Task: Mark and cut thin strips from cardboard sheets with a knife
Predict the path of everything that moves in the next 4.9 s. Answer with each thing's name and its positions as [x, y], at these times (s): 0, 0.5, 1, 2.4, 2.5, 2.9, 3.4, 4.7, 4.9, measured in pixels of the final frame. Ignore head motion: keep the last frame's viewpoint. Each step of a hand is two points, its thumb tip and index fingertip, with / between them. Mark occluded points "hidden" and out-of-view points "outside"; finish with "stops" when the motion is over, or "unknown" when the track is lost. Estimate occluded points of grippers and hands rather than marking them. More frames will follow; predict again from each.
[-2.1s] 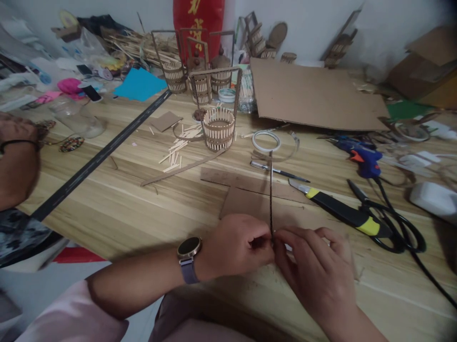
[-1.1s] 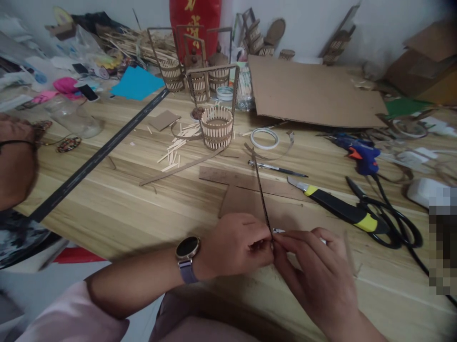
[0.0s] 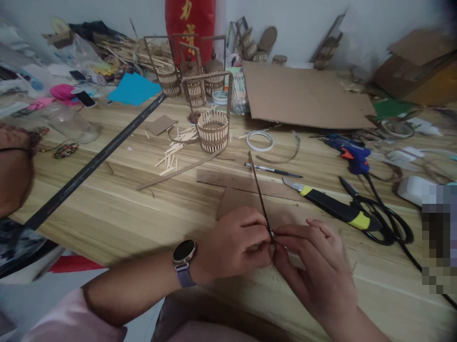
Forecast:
thin cardboard strip with white label: [263, 204] [268, 204] [274, 207] [282, 209] [282, 208] [279, 207] [274, 204] [272, 201] [265, 203]
left hand: [269, 242]/[264, 252] [267, 244]/[266, 256] [275, 250]/[268, 245] [263, 244]/[255, 257] [264, 244]/[255, 257] [271, 245]/[262, 248] [258, 240]/[251, 247] [263, 234]/[265, 246] [263, 234]/[263, 244]
right hand: [279, 239]/[273, 245] [283, 238]/[279, 246] [279, 238]/[276, 242] [280, 234]/[279, 245] [281, 234]/[282, 246] [277, 237]/[276, 242] [270, 238]/[265, 244] [275, 238]/[271, 244] [275, 238]/[271, 245]

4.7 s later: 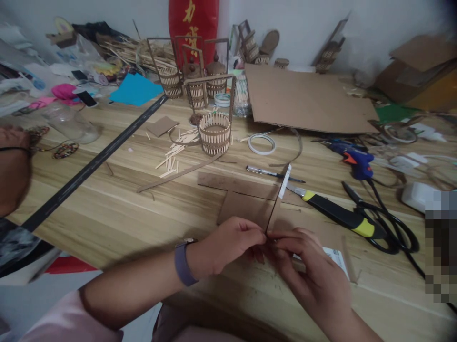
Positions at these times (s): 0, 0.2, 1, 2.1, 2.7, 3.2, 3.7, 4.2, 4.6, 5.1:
left hand: [265, 240]/[267, 254] [266, 241]/[266, 251] [263, 247]/[266, 261] [258, 242]/[249, 247] [265, 236]/[261, 249] [260, 238]/[257, 247] [264, 233]/[262, 240] [259, 233]/[262, 242] [260, 230]/[263, 240] [262, 230]/[263, 241]
right hand: [278, 245]/[273, 251] [278, 245]/[274, 253] [277, 236]/[275, 249] [278, 233]/[275, 246] [275, 242]/[269, 240] [270, 248]/[263, 244] [271, 245]/[268, 242] [276, 244]/[271, 244] [274, 242]/[268, 243] [277, 245]/[273, 243]

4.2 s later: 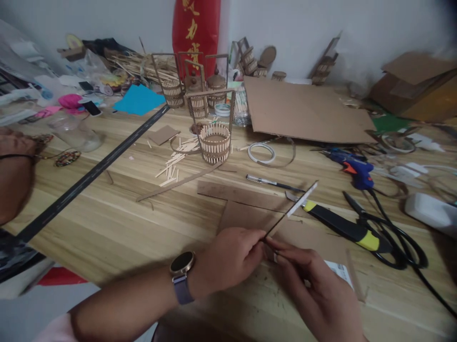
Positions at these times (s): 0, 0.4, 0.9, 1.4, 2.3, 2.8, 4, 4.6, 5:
thin cardboard strip with white label: [278, 222] [271, 218] [270, 222] [269, 223] [270, 229] [272, 226] [271, 225] [268, 229] [272, 235]
right hand: [278, 259]/[272, 258] [276, 256]/[269, 257] [279, 260]/[275, 257] [275, 261]/[265, 246] [287, 261]/[283, 270] [275, 261]/[263, 261] [278, 257]/[274, 252] [281, 259]/[274, 249] [282, 259]/[277, 252]

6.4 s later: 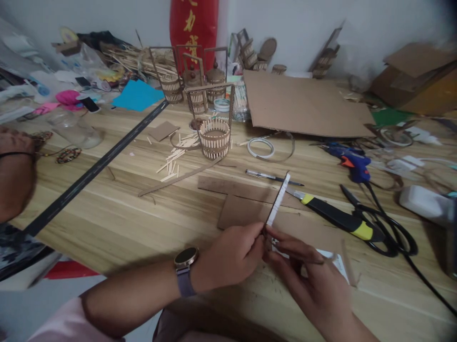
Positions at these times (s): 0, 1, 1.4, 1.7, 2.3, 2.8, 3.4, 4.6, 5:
left hand: [263, 238]/[264, 250] [261, 237]/[263, 248] [261, 239]/[264, 252] [263, 238]/[265, 250] [265, 238]/[263, 252] [262, 242]/[264, 254] [267, 239]/[268, 252] [270, 242]/[276, 254] [267, 241]/[271, 254]
right hand: [278, 248]/[274, 249] [275, 245]/[267, 243] [283, 249]/[268, 242] [277, 247]/[270, 245] [283, 252]/[268, 243] [283, 249]/[271, 243] [276, 252]/[272, 240] [280, 247]/[275, 247] [275, 246]/[270, 239]

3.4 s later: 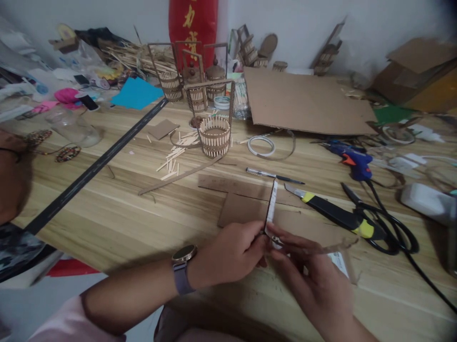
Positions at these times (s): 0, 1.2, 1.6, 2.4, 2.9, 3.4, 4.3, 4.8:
left hand: [268, 237]/[269, 250] [271, 240]/[276, 252] [268, 239]/[272, 252] [266, 241]/[272, 255] [270, 239]/[270, 255] [267, 239]/[272, 255] [259, 238]/[264, 249] [263, 234]/[271, 240]
right hand: [276, 250]/[273, 238] [281, 245]/[276, 245] [276, 244]/[271, 237] [284, 244]/[275, 237] [279, 246]/[271, 236] [283, 246]/[273, 238] [271, 248]/[265, 242] [271, 246]/[270, 243]

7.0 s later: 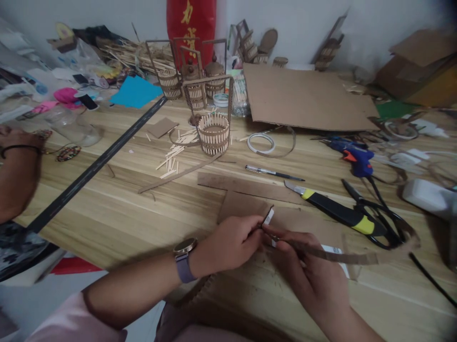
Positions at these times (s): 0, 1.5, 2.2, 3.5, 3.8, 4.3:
right hand: [278, 240]/[272, 237] [275, 241]/[264, 229] [275, 242]/[268, 237] [271, 241]/[264, 238] [275, 244]/[267, 240] [277, 245]/[269, 239]

